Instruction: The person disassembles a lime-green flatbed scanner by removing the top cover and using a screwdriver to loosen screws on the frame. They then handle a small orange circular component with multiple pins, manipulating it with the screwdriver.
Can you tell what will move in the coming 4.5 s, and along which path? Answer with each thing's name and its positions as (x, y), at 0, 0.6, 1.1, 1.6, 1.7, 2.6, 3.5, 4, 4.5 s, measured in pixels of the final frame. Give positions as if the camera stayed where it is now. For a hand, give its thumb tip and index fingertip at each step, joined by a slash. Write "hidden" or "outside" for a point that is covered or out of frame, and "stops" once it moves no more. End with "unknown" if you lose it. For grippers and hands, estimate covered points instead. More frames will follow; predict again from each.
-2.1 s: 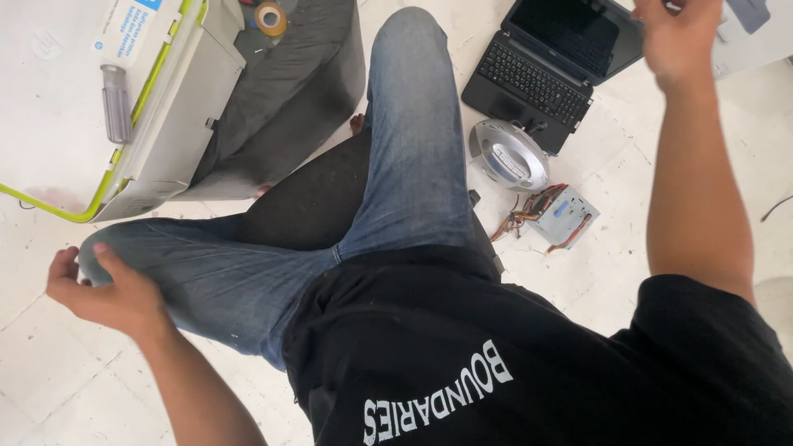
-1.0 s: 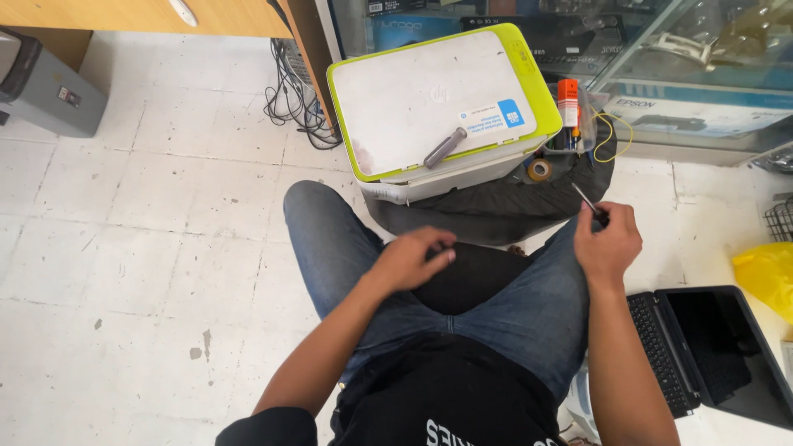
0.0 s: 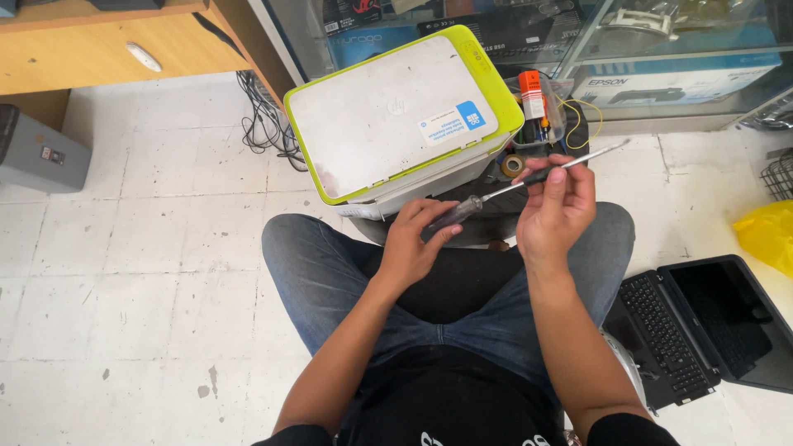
gray translucent screwdriver handle: (454, 216) (467, 243) (532, 172) (534, 167) (536, 175) (522, 181) stops
metal screwdriver shaft with black grip: (554, 168) (517, 208) (561, 139) (577, 133) (581, 139) (564, 159) hidden hidden hidden
left hand: (460, 228)/(456, 202) (474, 254)/(471, 233) (409, 203)/(402, 182) (397, 189)/(392, 177) (399, 190)/(395, 178) (378, 206)/(374, 192) (376, 204)/(371, 191) (363, 187)/(358, 179) (359, 190)/(357, 182)
right hand: (561, 168)/(556, 158) (498, 217)/(497, 212) (543, 157)/(546, 146) (556, 139)/(563, 143) (558, 148)/(566, 150) (542, 163)/(555, 165) (536, 137)/(546, 141) (520, 122)/(526, 123) (497, 135)/(489, 125)

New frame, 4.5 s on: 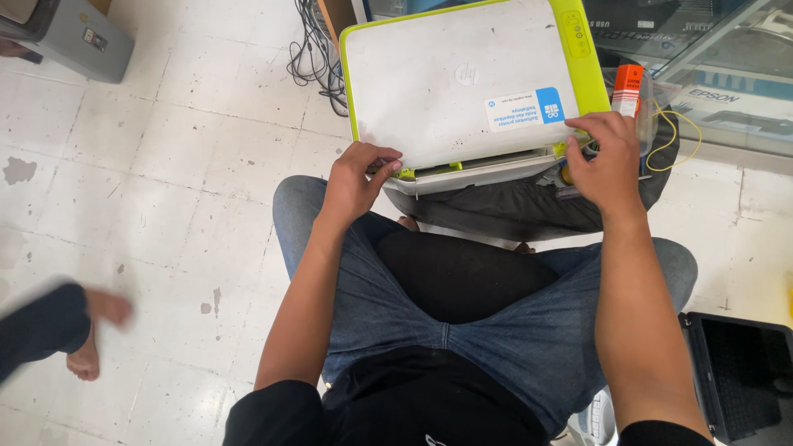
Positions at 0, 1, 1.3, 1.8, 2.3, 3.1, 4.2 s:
lime-green and white scanner printer: (475, 97) (477, 91) (477, 89) (477, 88) (477, 90) (471, 96) (476, 158)
white HP scanner lid: (462, 79) (462, 79) (462, 79) (462, 79) (462, 79) (462, 77) (472, 60)
left hand: (399, 165)/(399, 155) (393, 170)/(391, 161) (397, 169)/(393, 162) (403, 166)/(394, 160) (405, 177)/(398, 167) (388, 142)/(369, 120) (391, 127)/(368, 138)
right hand: (573, 138)/(568, 123) (414, 168)/(412, 164) (411, 165)/(411, 161) (411, 163)/(414, 161) (418, 182)/(418, 172) (598, 104)/(598, 93) (605, 59)/(591, 87)

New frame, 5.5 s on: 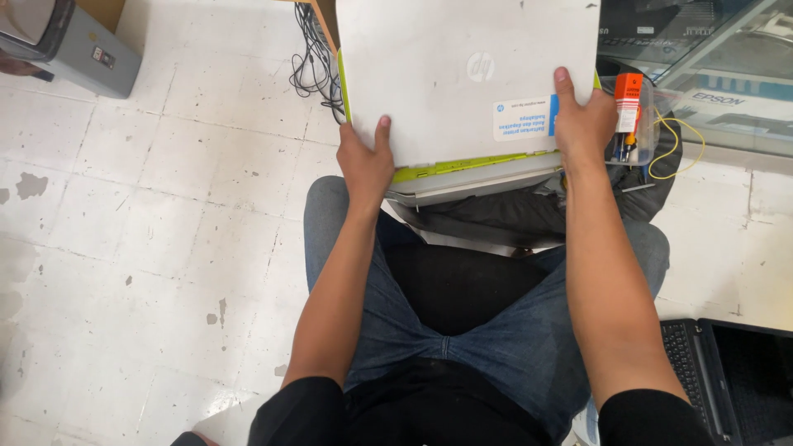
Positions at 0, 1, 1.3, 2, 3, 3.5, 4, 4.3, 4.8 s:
lime-green and white scanner printer: (471, 171) (471, 171) (471, 171) (471, 171) (487, 95) (486, 96) (487, 97) (471, 104) (465, 98)
white HP scanner lid: (468, 68) (466, 61) (469, 62) (353, 66) (290, 280) (256, 256) (263, 246) stops
left hand: (383, 119)/(368, 129) (384, 117)/(368, 127) (384, 113)/(369, 121) (373, 156)/(357, 137) (298, 278)/(300, 281) (275, 278)/(281, 291) (278, 269)/(266, 277) (261, 176)/(241, 157) (426, 177)/(423, 162)
right hand: (560, 69)/(562, 91) (574, 61)/(562, 86) (584, 60)/(570, 100) (478, 125)/(476, 103) (596, 100)/(606, 100) (570, 100)/(574, 94) (602, 100)/(613, 98) (608, 102)/(614, 98) (610, 122)/(604, 111)

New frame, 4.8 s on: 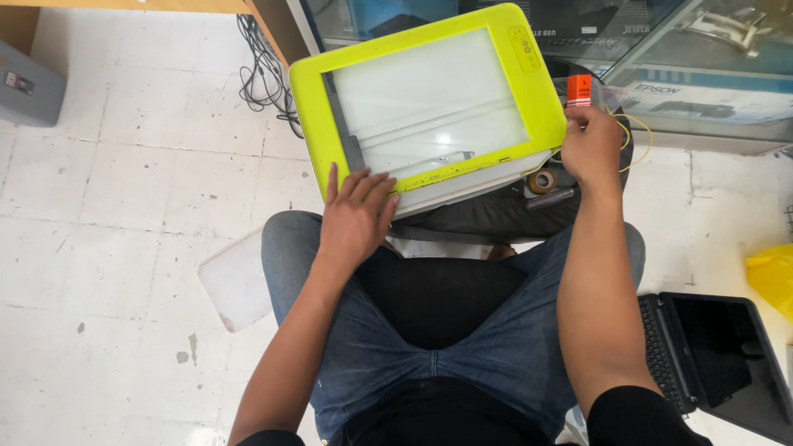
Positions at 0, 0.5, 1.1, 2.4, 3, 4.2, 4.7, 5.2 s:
left hand: (399, 198)/(394, 181) (434, 224)/(398, 177) (420, 219)/(396, 183) (322, 84)/(305, 65) (325, 83)/(312, 63) (323, 73)/(312, 61) stops
right hand: (571, 123)/(564, 113) (565, 121)/(564, 114) (487, 163)/(486, 154) (464, 165)/(477, 164) (456, 171)/(473, 165) (566, 171)/(554, 169) (533, 183)/(537, 174) (538, 188)/(545, 172)

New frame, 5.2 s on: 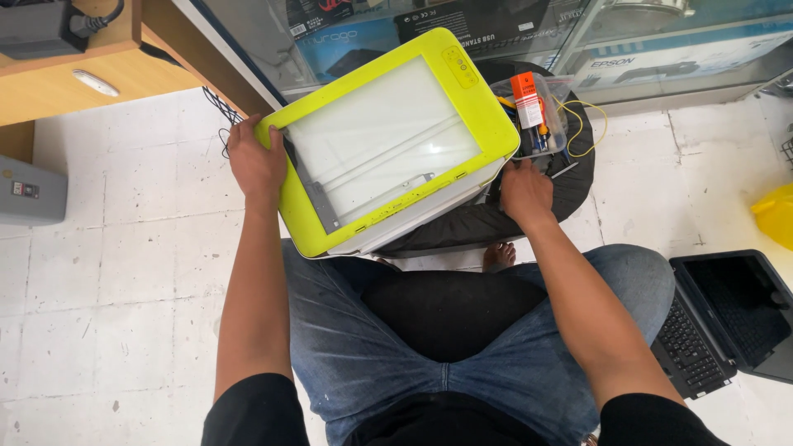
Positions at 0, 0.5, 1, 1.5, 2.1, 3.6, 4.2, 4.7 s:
small blue plastic pry pick: hidden hidden (532, 150) (524, 125) (523, 122) (519, 113) (514, 117) (490, 115)
right hand: (504, 186)/(508, 169) (504, 185)/(506, 169) (530, 157)/(536, 149) (526, 127)/(528, 119) (523, 126)/(525, 120) (517, 117)/(520, 113) (512, 121)/(514, 116) (492, 116)/(493, 104)

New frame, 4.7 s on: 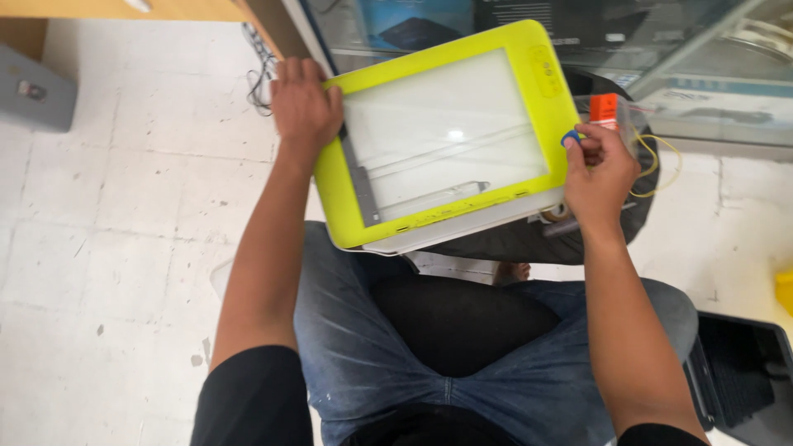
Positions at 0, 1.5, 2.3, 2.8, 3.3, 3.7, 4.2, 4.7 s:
lime-green and white scanner printer: (444, 139) (444, 135) (442, 132) (442, 134) (439, 153) (442, 150) (423, 155) (425, 164)
small blue plastic pry pick: (571, 138) hidden (385, 94) (379, 98) (365, 121) (369, 123) (425, 186) hidden
left hand: (332, 86)/(320, 81) (329, 81)/(320, 77) (349, 87)/(340, 69) (326, 85)/(336, 75) (301, 126)/(303, 97) (292, 132)/(304, 129) (308, 186)/(291, 172) (391, 282)/(378, 264)
right hand: (573, 139)/(578, 127) (387, 89)/(386, 94) (381, 92)/(382, 79) (385, 101)/(378, 93) (368, 127)/(360, 120) (368, 133)/(360, 112) (419, 195)/(413, 189) (449, 260)/(454, 234)

